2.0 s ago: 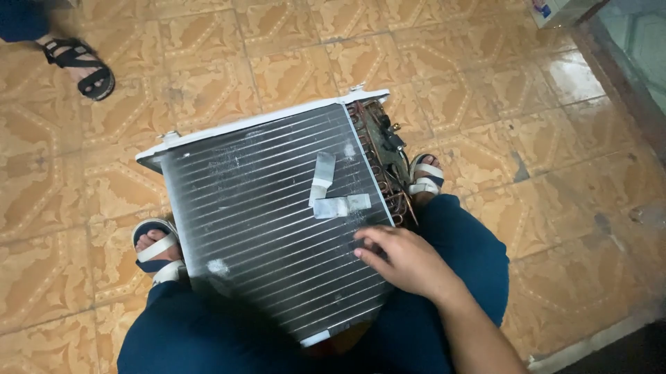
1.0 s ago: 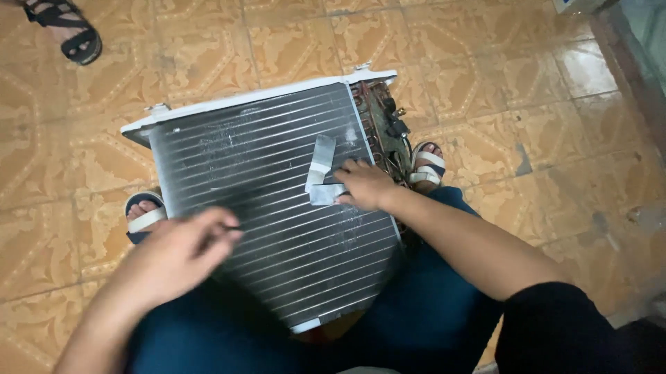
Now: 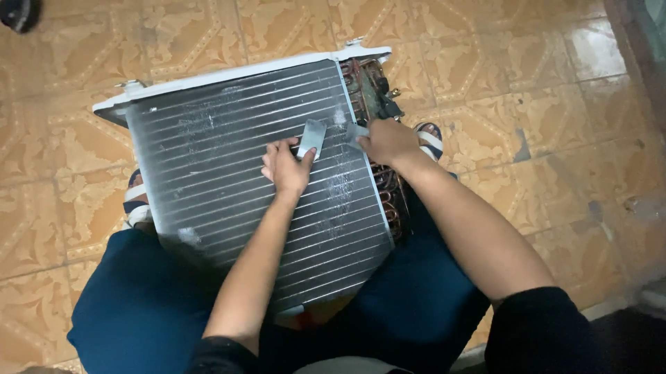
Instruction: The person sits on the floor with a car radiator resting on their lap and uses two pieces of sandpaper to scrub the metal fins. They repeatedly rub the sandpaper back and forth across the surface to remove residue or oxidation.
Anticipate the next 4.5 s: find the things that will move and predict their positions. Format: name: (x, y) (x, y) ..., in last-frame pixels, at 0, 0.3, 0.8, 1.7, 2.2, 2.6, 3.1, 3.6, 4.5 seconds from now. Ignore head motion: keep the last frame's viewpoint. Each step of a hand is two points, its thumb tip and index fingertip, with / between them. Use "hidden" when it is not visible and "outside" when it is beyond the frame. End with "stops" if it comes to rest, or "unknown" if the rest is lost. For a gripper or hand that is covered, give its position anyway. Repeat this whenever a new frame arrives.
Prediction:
bent gray metal strip: (361, 136) (360, 129) (361, 124) (375, 123) (367, 126) (366, 130) (362, 131) stops
bent gray metal strip: (310, 142) (314, 147) (315, 147) (325, 134) (329, 140) stops
left hand: (313, 152)/(297, 145) (320, 153)/(298, 145) (322, 155)/(307, 151) (329, 148)/(320, 142) (329, 150)/(326, 146) (334, 154)/(324, 150) stops
right hand: (363, 141)/(374, 139) (364, 134)/(375, 133) (362, 129)/(374, 127) (372, 127)/(382, 125) (369, 130)/(379, 125) (369, 133)/(377, 129) (368, 130)/(377, 133) (367, 131)/(372, 138) (372, 139)/(370, 142)

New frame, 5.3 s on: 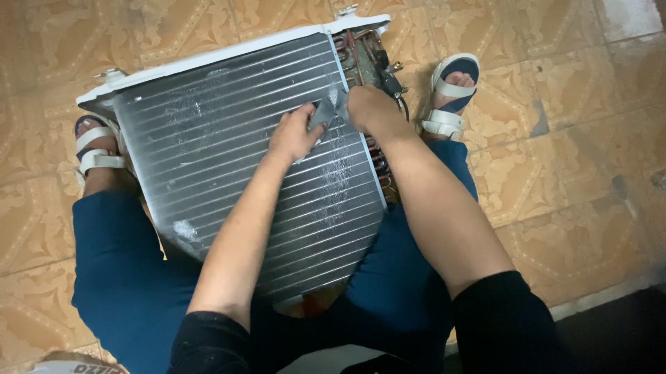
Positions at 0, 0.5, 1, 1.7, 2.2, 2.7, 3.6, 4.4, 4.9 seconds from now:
bent gray metal strip: (343, 106) (343, 106) (345, 103) (345, 104) (343, 101) (343, 99) (345, 102) (356, 93) (354, 99)
bent gray metal strip: (319, 121) (325, 116) (328, 118) (323, 116) (329, 114) (329, 114) (330, 113) (310, 111) (286, 116)
left hand: (321, 129)/(313, 124) (325, 123)/(318, 107) (334, 124)/(327, 106) (332, 122)/(321, 103) (333, 122)/(324, 104) (333, 122)/(325, 105) (332, 122)/(325, 104) (314, 113)/(310, 99) (290, 116)/(283, 111)
right hand: (361, 111)/(357, 116) (362, 114)/(356, 114) (350, 108)/(348, 104) (351, 105)/(349, 96) (352, 104)/(349, 96) (352, 105)/(346, 96) (355, 102)/(349, 97) (366, 97)/(360, 96) (357, 108)/(363, 96)

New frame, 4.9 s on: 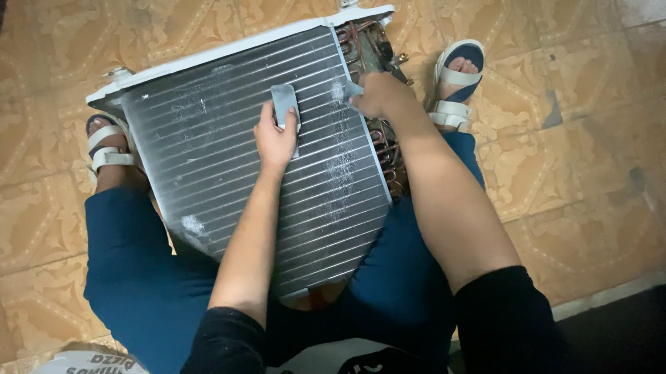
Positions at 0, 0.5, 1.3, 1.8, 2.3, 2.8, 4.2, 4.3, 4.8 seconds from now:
bent gray metal strip: (354, 92) (353, 113) (351, 111) (350, 111) (349, 111) (346, 103) (332, 95) stops
right hand: (357, 101)/(363, 89) (349, 117)/(359, 104) (353, 116)/(355, 102) (350, 115)/(354, 101) (349, 114)/(354, 101) (346, 113)/(352, 103) (350, 147)/(330, 67) stops

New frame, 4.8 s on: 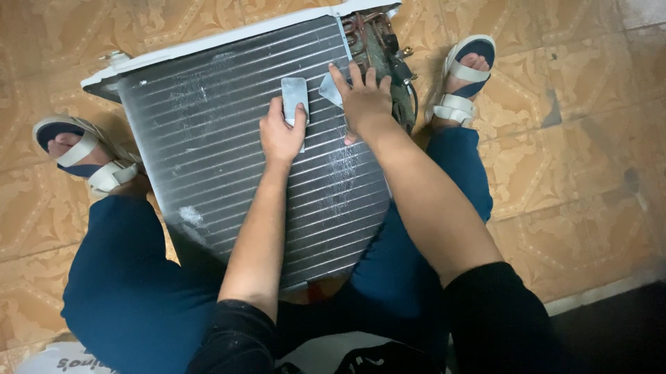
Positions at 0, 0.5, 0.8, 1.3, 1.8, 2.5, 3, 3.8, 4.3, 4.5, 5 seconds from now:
bent gray metal strip: (333, 90) (333, 90) (334, 90) (336, 92) (337, 92) (331, 91) (353, 99) (356, 115) stops
bent gray metal strip: (295, 104) (295, 103) (296, 104) (296, 103) (296, 104) (299, 107) (302, 113) (303, 137) stops
left hand: (297, 108)/(289, 106) (298, 107)/(290, 105) (299, 108)/(291, 106) (300, 108)/(292, 106) (299, 107)/(290, 105) (303, 112)/(291, 106) (305, 121)/(290, 91) (90, 330)/(79, 332) unknown
right hand: (352, 142)/(334, 63) (348, 138)/(334, 59) (348, 137)/(335, 60) (346, 129)/(341, 54) (348, 133)/(344, 59) (351, 125)/(338, 65) (328, 134)/(317, 87) (502, 251)/(498, 255) (589, 253)/(576, 258) (403, 290)/(400, 260) (524, 250)/(537, 238)

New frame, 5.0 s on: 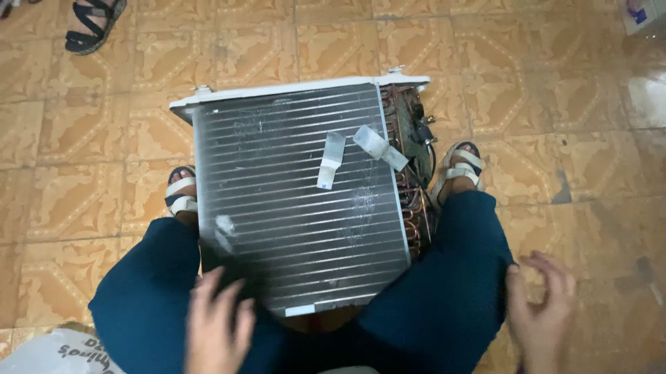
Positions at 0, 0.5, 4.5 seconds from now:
bent gray metal strip: (381, 149) (381, 149) (360, 185)
left hand: (251, 311)/(244, 286) (57, 303)/(71, 298) (102, 332)/(100, 338)
right hand: (503, 274)/(515, 264) (538, 314)/(537, 308) (383, 205)/(393, 197)

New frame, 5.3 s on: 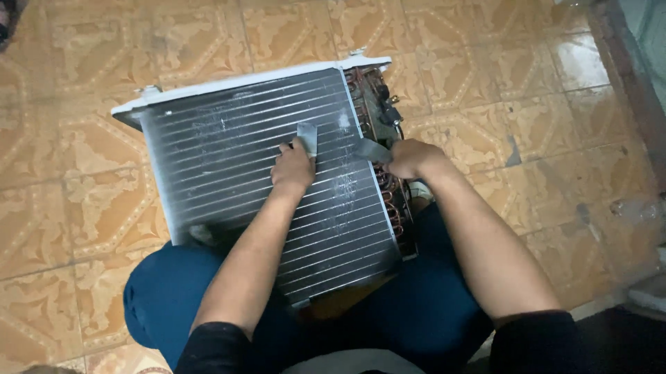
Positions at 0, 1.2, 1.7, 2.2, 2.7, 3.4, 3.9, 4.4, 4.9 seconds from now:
bent gray metal strip: (375, 153) (363, 138) (354, 137) stops
bent gray metal strip: (307, 142) (328, 143) (331, 144) (331, 143) (331, 144) (331, 143) (333, 144) (333, 144) (327, 141)
left hand: (311, 159)/(296, 147) (326, 152)/(319, 145) (328, 154)/(323, 144) (327, 154)/(321, 142) (328, 155)/(322, 143) (329, 153)/(323, 145) (331, 153)/(324, 143) (330, 154)/(325, 144) (325, 152)/(319, 142)
right hand: (393, 169)/(402, 167) (371, 147)/(377, 137) (361, 145)/(366, 137) (364, 142)/(367, 138) (365, 142)/(366, 136) (363, 147)/(365, 138) (366, 143)/(366, 138) (363, 145)/(364, 141) (360, 144)/(363, 139)

